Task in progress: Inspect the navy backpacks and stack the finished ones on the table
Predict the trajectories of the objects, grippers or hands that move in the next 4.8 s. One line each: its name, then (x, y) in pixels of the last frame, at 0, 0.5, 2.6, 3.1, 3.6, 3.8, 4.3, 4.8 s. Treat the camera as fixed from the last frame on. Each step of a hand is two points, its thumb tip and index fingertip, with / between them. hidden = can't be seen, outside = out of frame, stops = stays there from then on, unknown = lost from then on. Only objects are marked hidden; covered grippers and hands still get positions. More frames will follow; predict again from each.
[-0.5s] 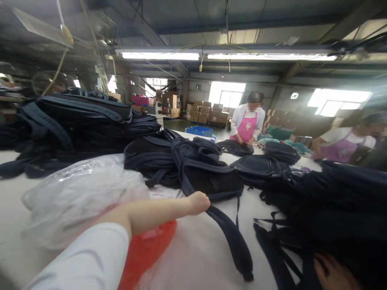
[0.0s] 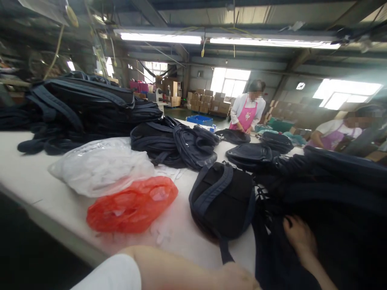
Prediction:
navy backpack: (223, 200) (222, 202) hidden (230, 214) (256, 222) (250, 226) (249, 240) (249, 242)
left hand: outside (189, 263)/(192, 245) (178, 254)/(182, 241) (177, 245)/(181, 236) (232, 246)/(229, 238) (245, 248)/(237, 250) (245, 253)/(242, 263) (246, 255)/(242, 263)
right hand: (287, 221)/(288, 217) (296, 220)/(293, 222) unknown

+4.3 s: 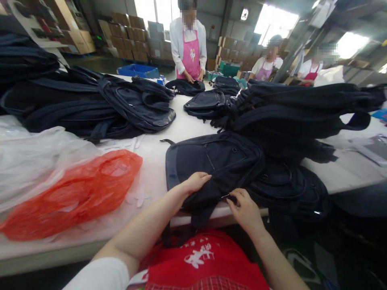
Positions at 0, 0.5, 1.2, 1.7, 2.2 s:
right hand: (231, 199)/(230, 196) (224, 197)/(225, 194) (224, 203)/(225, 204) (222, 199)/(221, 200) (253, 165)/(253, 165)

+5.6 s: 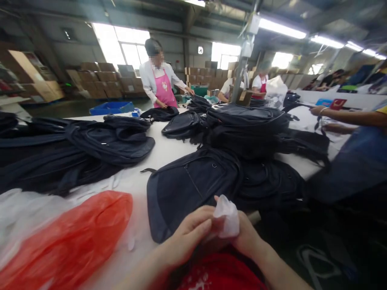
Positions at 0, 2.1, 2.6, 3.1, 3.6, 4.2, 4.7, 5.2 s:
navy backpack: (193, 187) (180, 193) (180, 190) (178, 192) (178, 197) (179, 197) (184, 197) (184, 197)
left hand: (209, 221)/(221, 219) (199, 200)/(206, 193) (197, 200)/(206, 194) (194, 200)/(200, 194) (193, 203)/(201, 193) (209, 207)/(206, 193) (222, 183)/(221, 176) (228, 184)/(221, 179)

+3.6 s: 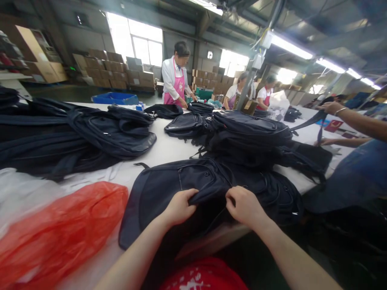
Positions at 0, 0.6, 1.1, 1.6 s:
left hand: (193, 205)/(202, 195) (208, 211)/(206, 197) (222, 188)/(221, 181) (228, 190)/(221, 184)
right hand: (229, 199)/(227, 202) (225, 184)/(223, 183) (232, 189)/(234, 190) (232, 199)/(232, 199)

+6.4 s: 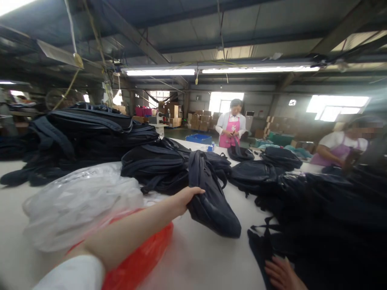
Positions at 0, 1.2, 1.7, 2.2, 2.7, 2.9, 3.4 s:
navy backpack: (212, 197) outside outside (253, 279) (249, 282) (249, 288) outside
left hand: (203, 193)/(203, 193) (176, 256)/(180, 233) outside outside outside outside outside

